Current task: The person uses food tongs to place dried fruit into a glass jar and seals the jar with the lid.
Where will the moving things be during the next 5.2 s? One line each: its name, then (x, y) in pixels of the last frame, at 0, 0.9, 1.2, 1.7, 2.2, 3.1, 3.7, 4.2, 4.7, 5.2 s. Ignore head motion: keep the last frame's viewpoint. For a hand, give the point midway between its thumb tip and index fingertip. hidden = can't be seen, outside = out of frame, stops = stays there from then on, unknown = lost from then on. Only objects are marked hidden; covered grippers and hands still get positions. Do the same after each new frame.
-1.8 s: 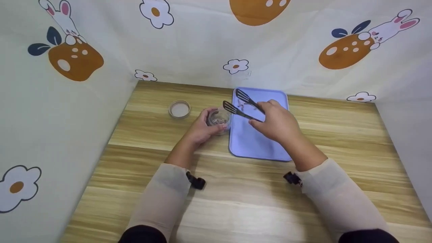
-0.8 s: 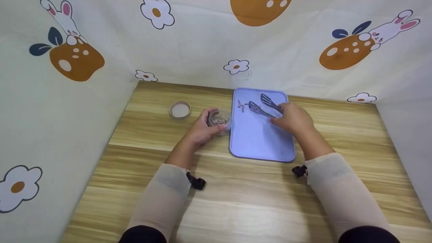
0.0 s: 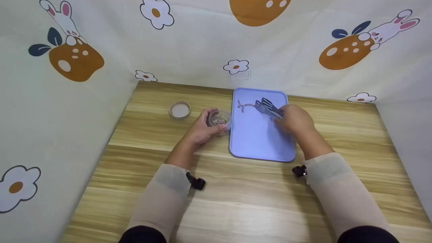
metal slotted food tongs: (275, 112) (276, 111) (276, 111) (275, 109) (271, 108) (248, 120) (244, 122) (244, 123) (253, 118) (265, 112)
right hand: (275, 120) (278, 119) (278, 120) (277, 118) (271, 116) (248, 127) (244, 129) (244, 127) (253, 122) (265, 118)

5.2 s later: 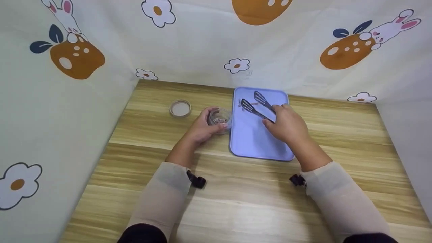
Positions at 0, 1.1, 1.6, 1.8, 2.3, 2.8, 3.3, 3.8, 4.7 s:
metal slotted food tongs: (265, 111) (267, 110) (269, 107) (270, 106) (269, 106) (271, 104) (265, 108) (256, 115) (240, 123)
dried fruit strip: (254, 103) hidden (254, 100) (255, 99) (255, 98) (256, 95) (247, 97) (236, 102) hidden
right hand: (266, 117) (268, 117) (271, 116) (272, 115) (273, 115) (272, 115) (266, 115) (257, 121) (240, 129)

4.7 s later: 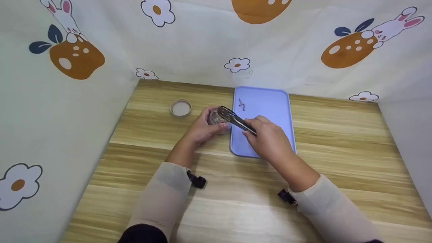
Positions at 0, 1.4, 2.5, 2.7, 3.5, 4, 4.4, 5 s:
metal slotted food tongs: (241, 123) (256, 113) (262, 109) (261, 108) (263, 106) (263, 105) (264, 104) (258, 107)
dried fruit strip: (244, 107) (244, 107) hidden hidden (248, 99) (247, 99) (248, 96) (239, 96)
right hand: (241, 129) (256, 117) (262, 117) (262, 118) (266, 115) (265, 116) (266, 115) (259, 113)

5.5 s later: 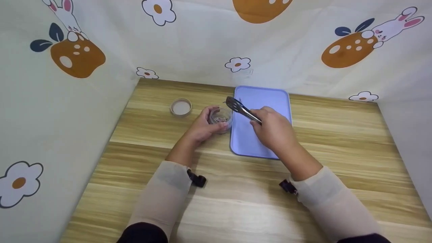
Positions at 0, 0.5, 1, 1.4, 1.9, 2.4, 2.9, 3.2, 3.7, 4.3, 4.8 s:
metal slotted food tongs: (248, 113) (244, 117) (244, 119) (245, 117) (257, 107) (258, 104) stops
right hand: (248, 119) (244, 123) (244, 124) (246, 122) (257, 111) stops

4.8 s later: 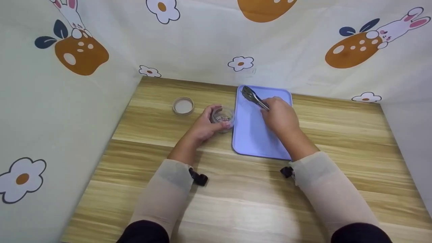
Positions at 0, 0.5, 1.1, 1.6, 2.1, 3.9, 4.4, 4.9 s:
metal slotted food tongs: (259, 101) (254, 108) (245, 118) (244, 119) (249, 118) (350, 118) stops
right hand: (260, 109) (255, 114) (247, 124) (245, 125) (249, 123) (346, 124) unknown

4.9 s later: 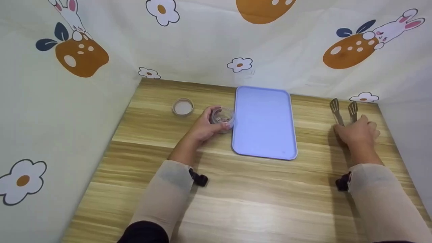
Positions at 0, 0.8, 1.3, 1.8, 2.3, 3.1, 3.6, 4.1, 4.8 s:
left hand: (222, 118) (218, 118) (218, 117) (217, 117) (216, 116) (215, 116) (208, 110) (187, 98) (179, 107)
right hand: (347, 121) (283, 106) (255, 105) (238, 107) (229, 110) (222, 118) stops

